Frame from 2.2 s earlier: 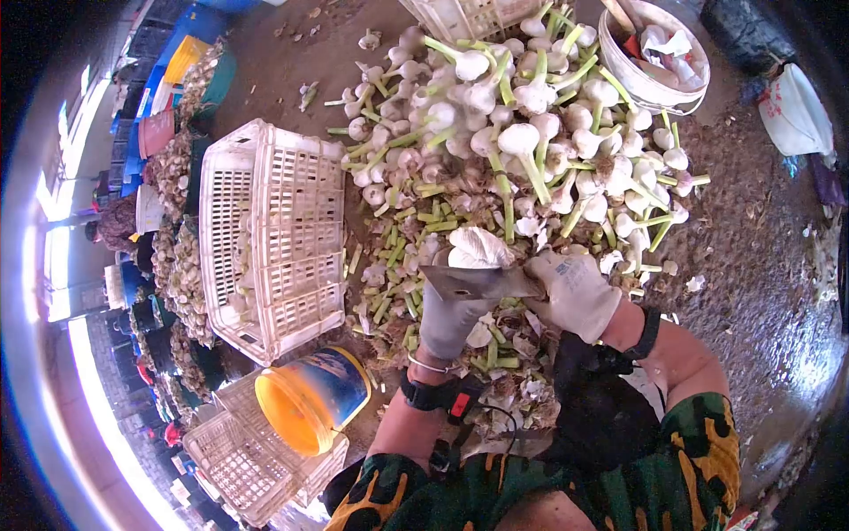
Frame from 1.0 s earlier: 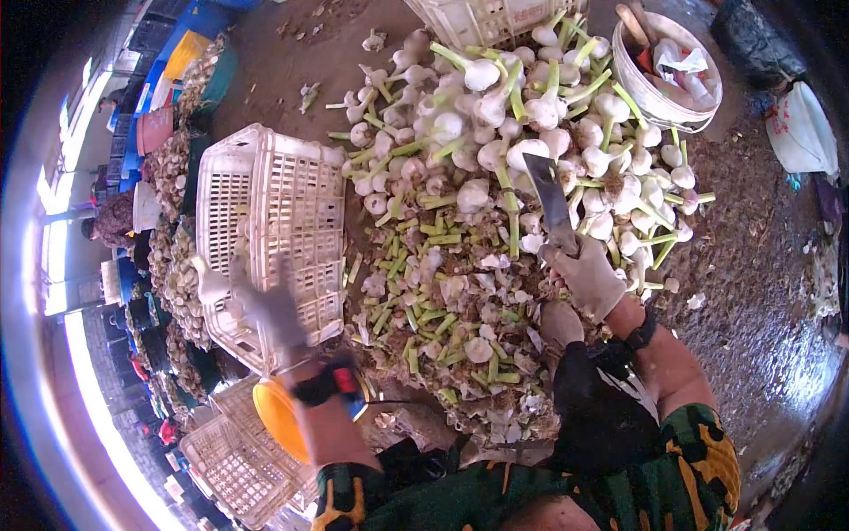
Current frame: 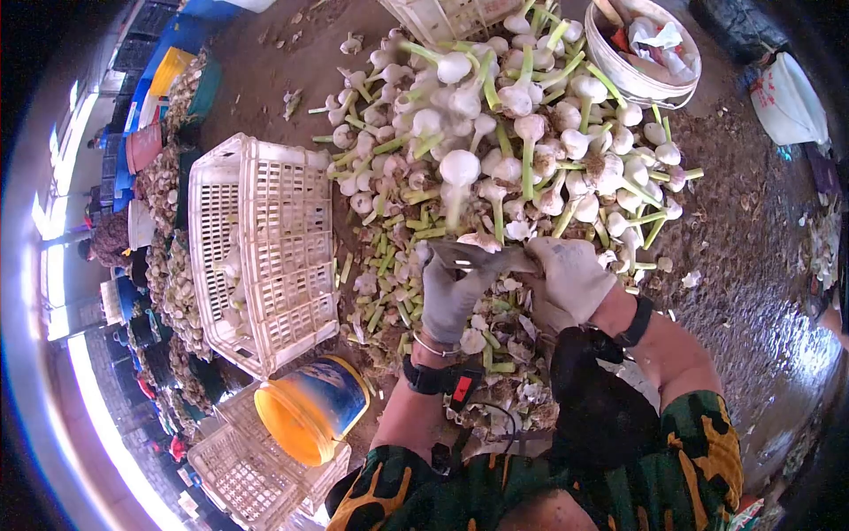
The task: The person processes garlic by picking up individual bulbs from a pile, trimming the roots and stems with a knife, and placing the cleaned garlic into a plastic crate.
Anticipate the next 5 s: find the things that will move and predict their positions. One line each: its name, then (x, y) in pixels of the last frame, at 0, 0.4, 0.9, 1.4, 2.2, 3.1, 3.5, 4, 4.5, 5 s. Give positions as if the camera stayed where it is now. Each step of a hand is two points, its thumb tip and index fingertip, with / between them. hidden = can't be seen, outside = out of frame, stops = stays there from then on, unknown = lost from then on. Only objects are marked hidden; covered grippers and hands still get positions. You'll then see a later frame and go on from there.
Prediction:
broad-bladed knife: (488, 258) (503, 204) (489, 243) (539, 177) (457, 288) (480, 258) (504, 170) (512, 129) (498, 169) (448, 255)
garlic bulb: (478, 247) (487, 318) (387, 309) hidden hidden hidden hidden hidden hidden hidden
garlic bulb: (459, 167) (459, 167) (459, 167) (463, 169) (429, 285) (362, 301) hidden hidden hidden hidden
garlic bulb: hidden hidden hidden hidden hidden hidden hidden (481, 193) (470, 248) (457, 290)
left hand: (490, 270)/(482, 249) (505, 345)/(473, 274) (349, 312)/(369, 266) (465, 191)/(443, 163) (454, 308)/(456, 281) (358, 277)/(365, 258) (392, 160)/(366, 134) (453, 191)/(460, 186) (479, 275)/(473, 246) (486, 312)/(468, 271)
right hand: (527, 281)/(533, 257) (493, 264)/(484, 264) (502, 275)/(513, 251) (530, 223)/(535, 224) (498, 296)/(494, 275) (499, 276)/(510, 258) (502, 217)/(509, 217) (491, 180)/(495, 173) (485, 240)/(495, 230) (499, 281)/(514, 266)

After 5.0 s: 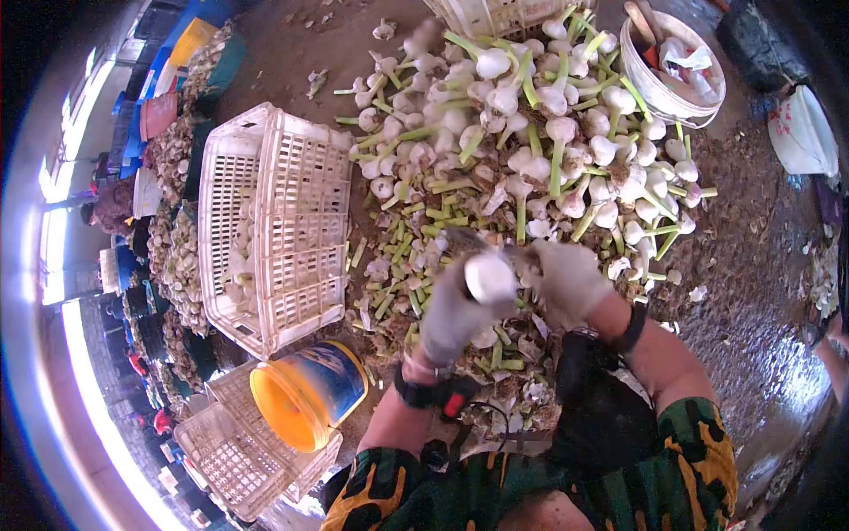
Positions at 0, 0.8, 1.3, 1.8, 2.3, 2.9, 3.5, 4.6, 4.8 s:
broad-bladed knife: (475, 244) (492, 223) (532, 180) (504, 176) (522, 283) (546, 194) (520, 190) (472, 246) (492, 208)
garlic bulb: (488, 277) (373, 244) hidden hidden hidden hidden hidden hidden hidden
garlic bulb: hidden hidden (414, 151) (477, 238) (493, 291) (465, 273) (225, 264) hidden hidden
garlic bulb: hidden hidden hidden hidden hidden hidden hidden (460, 280) (488, 288)
left hand: (516, 301)/(500, 259) (350, 255)/(374, 229) (435, 164)/(415, 145) (497, 255)/(477, 222) (527, 323)/(517, 285) (491, 281)/(469, 257) (327, 204)/(338, 193) (488, 304)/(476, 263) (508, 317)/(482, 258)
right hand: (524, 275)/(538, 261) (493, 262)/(504, 250) (523, 220)/(527, 219) (494, 224)/(490, 227) (543, 296)/(551, 278) (531, 269)/(528, 252) (508, 234)/(512, 235) (504, 276)/(513, 259) (505, 261)/(507, 255)

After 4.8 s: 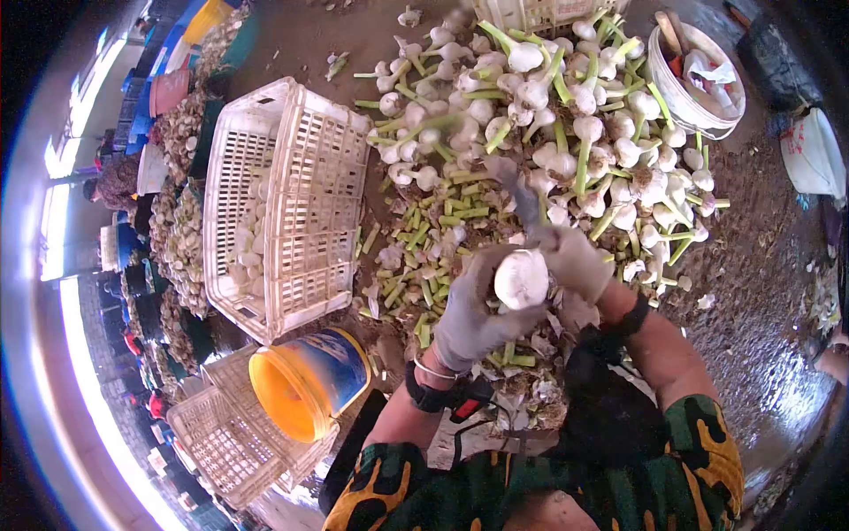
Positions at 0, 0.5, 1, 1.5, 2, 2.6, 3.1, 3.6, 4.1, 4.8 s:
broad-bladed knife: (520, 199) (522, 199) (536, 176) (486, 220) (484, 266) (550, 163) (525, 226) (532, 178) (504, 185) (492, 271)
garlic bulb: (521, 279) (462, 246) hidden hidden hidden hidden hidden hidden hidden hidden
garlic bulb: (426, 178) (426, 178) (420, 171) (457, 214) (477, 252) (512, 254) (426, 248) hidden hidden hidden
garlic bulb: (401, 173) (401, 173) (401, 173) (401, 173) (401, 173) (401, 173) (401, 173) (401, 171) (476, 226) (492, 249)
left hand: (540, 309)/(516, 247) (464, 250)/(466, 232) (423, 187)/(412, 162) (449, 232)/(454, 214) (495, 277)/(479, 237) (519, 278)/(485, 222) (417, 236)/(420, 230) (414, 178)/(386, 165) (493, 233)/(477, 213) (510, 272)/(496, 241)
right hand: (531, 254)/(532, 248) (519, 249)/(524, 237) (526, 218)/(530, 216) (503, 235)/(510, 216) (528, 284)/(526, 256) (526, 231)/(512, 233) (531, 241)/(543, 226) (528, 217)/(532, 212) (494, 228)/(492, 218) (539, 286)/(542, 266)

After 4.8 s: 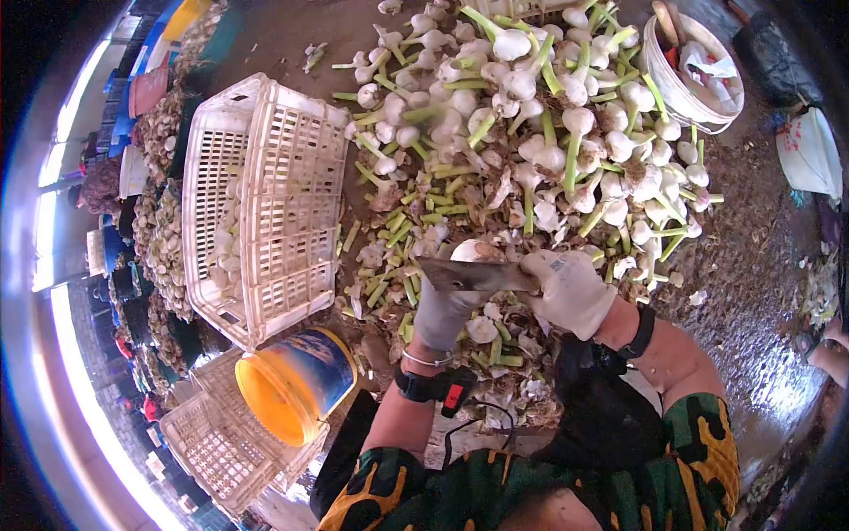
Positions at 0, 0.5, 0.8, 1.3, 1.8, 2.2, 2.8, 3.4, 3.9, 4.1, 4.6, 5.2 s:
broad-bladed knife: (475, 276) (535, 173) (528, 166) (508, 210) (520, 192) (506, 169) (507, 267) (507, 209) (508, 205) (475, 252) (509, 205) (502, 171)
garlic bulb: (475, 255) (503, 285) (487, 254) (304, 233) hidden hidden hidden hidden hidden hidden hidden hidden
garlic bulb: (385, 196) (385, 196) (385, 196) (385, 196) (392, 188) (481, 236) (477, 265) (509, 275) (436, 260) (372, 275) hidden hidden
garlic bulb: hidden hidden hidden hidden (384, 163) (384, 163) (384, 163) (384, 163) (384, 163) (384, 163) (384, 163) (437, 204)
left hand: (495, 280)/(479, 245) (533, 333)/(503, 245) (508, 270)/(470, 223) (276, 244)/(304, 215) (399, 191)/(392, 180) (481, 243)/(467, 223) (489, 274)/(488, 260) (523, 305)/(513, 255) (436, 255)/(437, 247) (366, 269)/(371, 266) (272, 291)/(246, 274) (444, 213)/(427, 196)
right hand: (525, 291)/(528, 270) (519, 246)/(517, 241) (516, 236)/(511, 218) (512, 256)/(525, 249) (519, 231)/(525, 225) (492, 213)/(486, 210) (528, 284)/(533, 261) (519, 261)/(529, 247) (503, 265)/(508, 242) (491, 284)/(501, 263) (504, 248)/(507, 246) (492, 220)/(489, 214)

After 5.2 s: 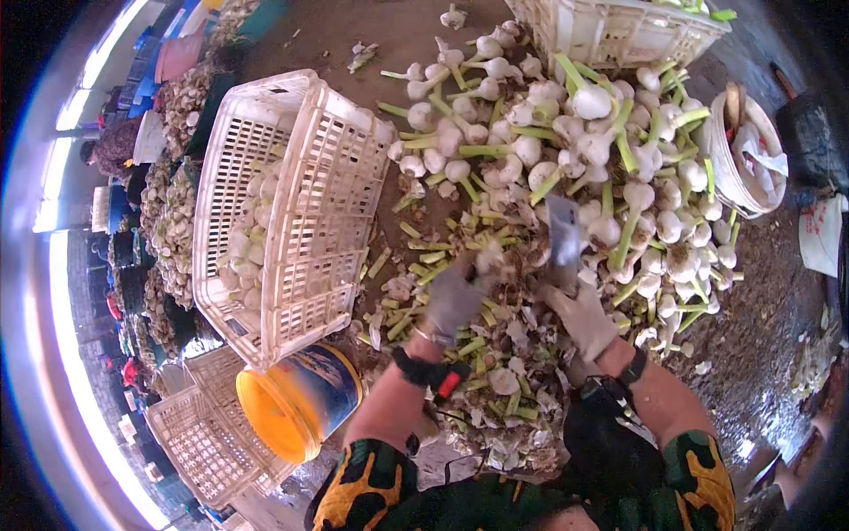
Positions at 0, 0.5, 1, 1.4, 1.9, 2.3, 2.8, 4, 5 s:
broad-bladed knife: (564, 242) (540, 338) (620, 277) (550, 302) (568, 288) (609, 260) (604, 251) (549, 324) (595, 309)
garlic bulb: (488, 259) (541, 318) (577, 359) (509, 357) (205, 401) hidden hidden hidden hidden
garlic bulb: hidden hidden hidden hidden hidden hidden (499, 271) (567, 380) (544, 352)
left hand: (494, 271)/(477, 247) (545, 342)/(541, 316) (572, 376)/(574, 329) (511, 369)/(515, 329) (243, 381)/(239, 374) (431, 269)/(419, 240) (510, 278)/(489, 252) (583, 418)/(583, 377) (540, 339)/(549, 322)
right hand: (547, 291)/(542, 282) (571, 362)/(582, 341) (592, 343)/(581, 333) (550, 352)/(558, 339) (556, 335)/(554, 328) (588, 309)/(587, 300) (588, 298)/(588, 292) (576, 361)/(590, 346) (584, 358)/(586, 333)

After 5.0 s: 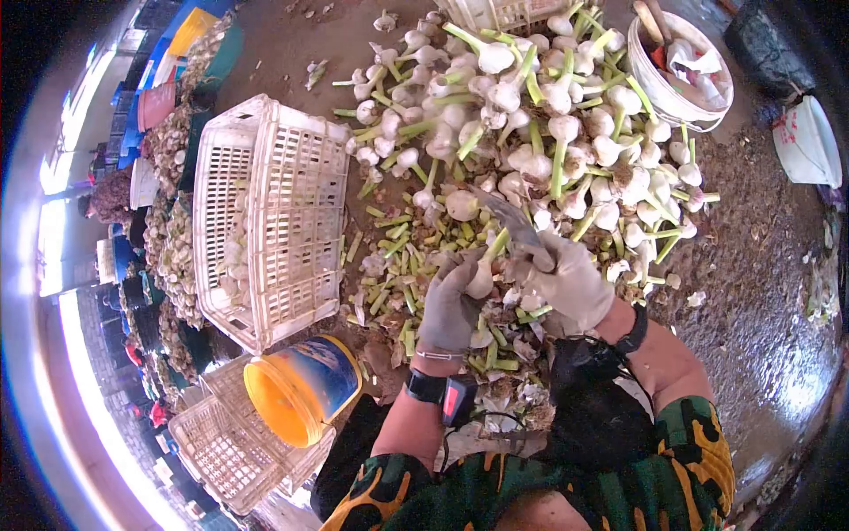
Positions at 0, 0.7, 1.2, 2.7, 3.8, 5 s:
broad-bladed knife: (512, 226) (531, 194) (475, 261) (520, 188) (483, 272) (498, 217)
garlic bulb: (462, 204) (459, 201) (475, 241) (195, 235) hidden hidden
garlic bulb: (423, 199) (423, 199) (423, 199) (423, 199) (485, 254) (406, 272)
left hand: (466, 264)/(480, 251) (469, 209)/(473, 207) (489, 268)/(478, 238) (347, 211)/(337, 197) (498, 275)/(488, 254) (366, 258)/(418, 246)
right hand: (508, 273)/(514, 253) (527, 237)/(537, 224) (526, 279)/(528, 252) (529, 229)/(540, 219) (525, 293)/(531, 267) (501, 259)/(514, 248)

